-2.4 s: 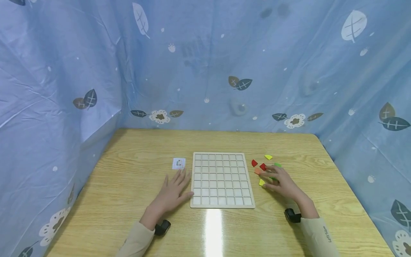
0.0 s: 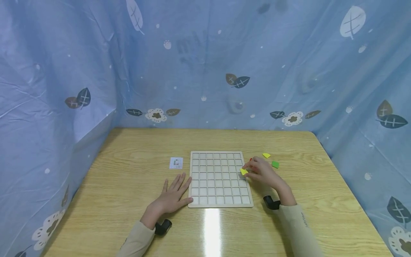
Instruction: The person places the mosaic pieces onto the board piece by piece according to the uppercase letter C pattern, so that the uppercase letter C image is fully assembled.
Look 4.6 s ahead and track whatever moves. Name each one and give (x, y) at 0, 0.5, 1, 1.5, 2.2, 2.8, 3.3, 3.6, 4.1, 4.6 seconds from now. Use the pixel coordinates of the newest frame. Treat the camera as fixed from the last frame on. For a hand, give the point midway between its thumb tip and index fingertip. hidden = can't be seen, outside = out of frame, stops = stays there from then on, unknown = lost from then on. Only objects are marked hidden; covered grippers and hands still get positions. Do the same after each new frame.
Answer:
yellow quarter-circle mosaic piece: (243, 172) (234, 171) (226, 168) (216, 164) (212, 163) stops
right hand: (246, 174) (236, 173) (227, 169) (217, 165) (213, 163) (212, 165) (212, 164) (211, 163) (211, 163) (214, 163)

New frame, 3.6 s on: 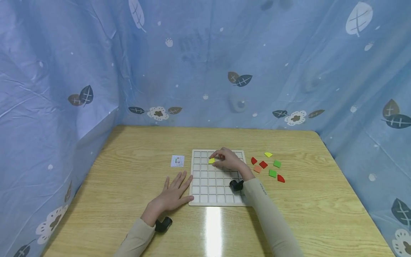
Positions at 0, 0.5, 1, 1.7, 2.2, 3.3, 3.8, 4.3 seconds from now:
right hand: (212, 162) (212, 162) (216, 162) (234, 160) (249, 161) (266, 165) stops

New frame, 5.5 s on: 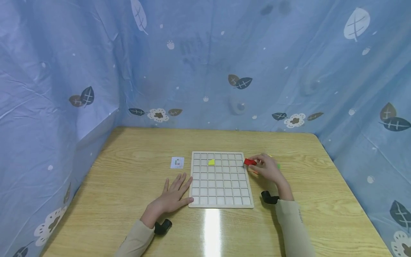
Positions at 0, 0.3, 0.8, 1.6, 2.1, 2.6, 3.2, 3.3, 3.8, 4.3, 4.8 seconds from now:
red square mosaic piece: (248, 162) (239, 161) (230, 161) (220, 161) stops
right hand: (251, 164) (242, 163) (233, 163) (223, 163) (220, 163) (224, 163) (235, 161) (237, 160) (250, 160) (260, 159) (267, 158)

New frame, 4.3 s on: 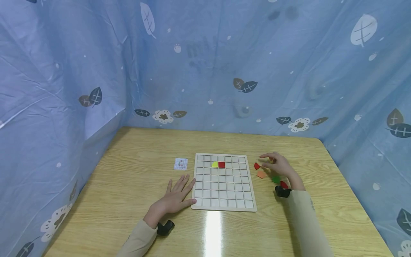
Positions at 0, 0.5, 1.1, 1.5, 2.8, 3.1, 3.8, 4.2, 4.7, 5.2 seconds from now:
yellow quarter-circle mosaic piece: (272, 160) (272, 160) (271, 160) (270, 161) (250, 162) (246, 162) (236, 163) (232, 163) stops
right hand: (263, 162) (271, 161) (273, 162) (272, 162) (251, 163) (247, 164) (238, 165) (232, 165) stops

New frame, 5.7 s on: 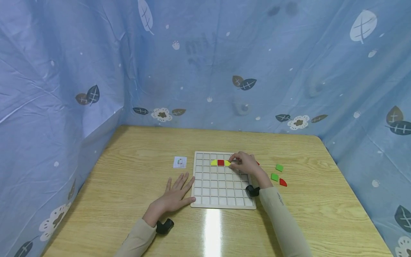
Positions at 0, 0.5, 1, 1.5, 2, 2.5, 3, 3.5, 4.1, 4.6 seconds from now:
green square mosaic piece: (279, 168) (279, 168) (279, 168) (279, 168) (279, 168) (279, 168) (279, 167) (278, 167) (270, 164) (266, 163)
right hand: (230, 165) (235, 165) (248, 165) (263, 165) (276, 166) (283, 168) (283, 170) (282, 168) (274, 165) (269, 165)

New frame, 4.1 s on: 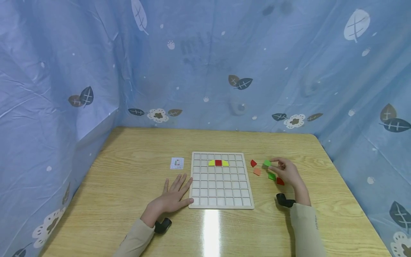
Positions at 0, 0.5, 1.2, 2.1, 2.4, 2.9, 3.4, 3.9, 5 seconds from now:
green square mosaic piece: (267, 163) (263, 162) (251, 162) (230, 163) (225, 164) (216, 167) (213, 168) stops
right hand: (271, 165) (267, 164) (255, 164) (233, 164) (228, 165) (219, 169) (215, 169) stops

